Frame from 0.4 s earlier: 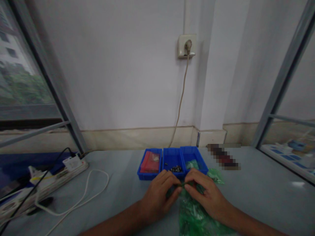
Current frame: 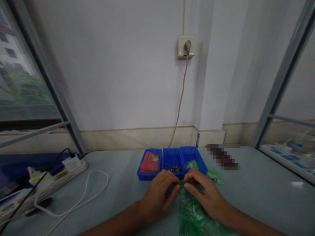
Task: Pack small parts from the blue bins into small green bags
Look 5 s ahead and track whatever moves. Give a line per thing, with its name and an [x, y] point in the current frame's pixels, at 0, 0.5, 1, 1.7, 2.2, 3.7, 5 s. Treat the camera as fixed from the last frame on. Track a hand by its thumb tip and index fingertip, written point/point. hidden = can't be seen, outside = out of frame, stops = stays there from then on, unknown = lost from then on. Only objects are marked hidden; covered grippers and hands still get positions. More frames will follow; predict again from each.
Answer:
left hand: [178, 187]/[181, 187] [178, 185]/[178, 185] [178, 185]/[176, 187] [176, 186]/[185, 179] [173, 186]/[183, 173] [179, 188]/[182, 187] [175, 188]/[185, 182]
right hand: [184, 184]/[184, 186] [184, 183]/[185, 187] [181, 190]/[184, 192] [183, 187]/[184, 189] [183, 187]/[182, 187] [185, 186]/[186, 191] [188, 177]/[187, 175]

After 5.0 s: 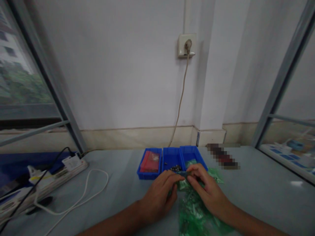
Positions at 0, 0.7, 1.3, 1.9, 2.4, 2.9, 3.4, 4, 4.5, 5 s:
left hand: [175, 187]/[185, 181] [178, 186]/[177, 191] [172, 183]/[179, 171] [176, 183]/[179, 183] [175, 181]/[177, 183] [174, 181]/[177, 181] [175, 181]/[178, 180] [175, 183]/[178, 182] [176, 187]/[180, 179] [178, 191]/[184, 180]
right hand: [188, 176]/[186, 174] [188, 186]/[187, 189] [188, 177]/[189, 186] [190, 176]/[188, 184] [187, 180]/[185, 182] [186, 183]/[184, 180] [187, 181]/[186, 181] [187, 180]/[186, 182] [188, 178]/[187, 181] [188, 178]/[186, 179]

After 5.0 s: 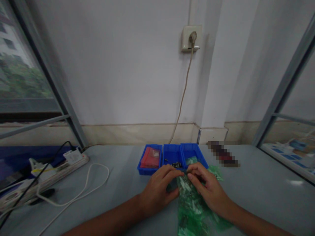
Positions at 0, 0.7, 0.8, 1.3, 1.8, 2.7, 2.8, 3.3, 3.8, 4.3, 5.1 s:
small green plastic bag: [184, 181] [182, 177] [182, 176] [182, 176] [183, 176] [182, 174] [181, 173] [182, 175] [181, 177] [181, 177] [183, 180]
left hand: [178, 187]/[184, 176] [179, 180]/[181, 179] [179, 181]/[182, 179] [181, 182]/[180, 184] [177, 179]/[180, 177] [176, 180]/[178, 180] [176, 179]/[177, 179] [176, 181]/[178, 180] [178, 184]/[179, 182] [178, 184]/[179, 182] [177, 184]/[181, 179]
right hand: [188, 174]/[187, 175] [191, 177]/[184, 176] [186, 182]/[184, 178] [187, 177]/[188, 180] [188, 178]/[193, 182] [191, 175]/[185, 175] [192, 176]/[184, 173] [191, 178]/[184, 176] [188, 180]/[184, 180] [187, 179]/[184, 181] [187, 177]/[186, 182]

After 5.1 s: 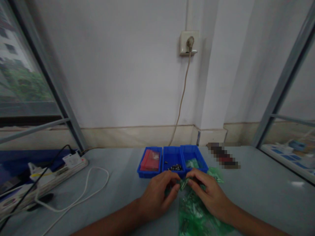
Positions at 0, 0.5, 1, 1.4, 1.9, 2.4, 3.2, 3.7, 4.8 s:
left hand: [177, 187]/[181, 182] [177, 187]/[181, 182] [178, 187]/[183, 187] [178, 188]/[182, 187] [179, 188]/[182, 187] [179, 189]/[183, 190] [179, 190]/[183, 188] [181, 190]/[181, 186] [178, 184]/[180, 184]

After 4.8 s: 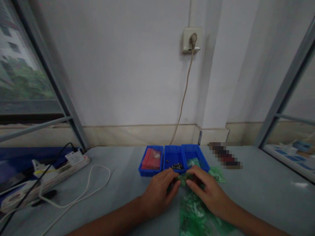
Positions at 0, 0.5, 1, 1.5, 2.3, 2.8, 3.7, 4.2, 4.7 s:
left hand: [179, 183]/[181, 183] [178, 183]/[181, 182] [180, 186]/[181, 183] [182, 189]/[182, 189] [181, 186]/[177, 188] [176, 185]/[187, 173] [180, 185]/[185, 177] [180, 189]/[184, 178] [180, 189]/[186, 182]
right hand: [186, 181]/[186, 182] [184, 187]/[188, 190] [184, 187]/[187, 190] [184, 187]/[188, 195] [188, 179]/[189, 178] [190, 175]/[192, 172] [187, 182]/[188, 184] [188, 182]/[190, 187] [187, 187]/[190, 192]

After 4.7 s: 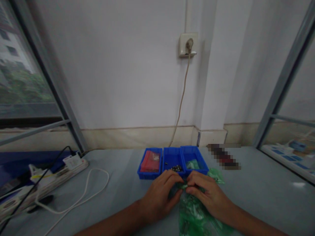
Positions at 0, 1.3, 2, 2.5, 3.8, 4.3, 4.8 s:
left hand: [180, 191]/[185, 184] [181, 191]/[184, 187] [180, 190]/[184, 185] [181, 190]/[184, 186] [180, 190]/[183, 187] [180, 191]/[183, 189] [181, 192]/[183, 190]
right hand: [186, 188]/[189, 193] [185, 185]/[189, 191] [187, 182]/[186, 188] [188, 182]/[187, 188] [186, 183]/[189, 191] stops

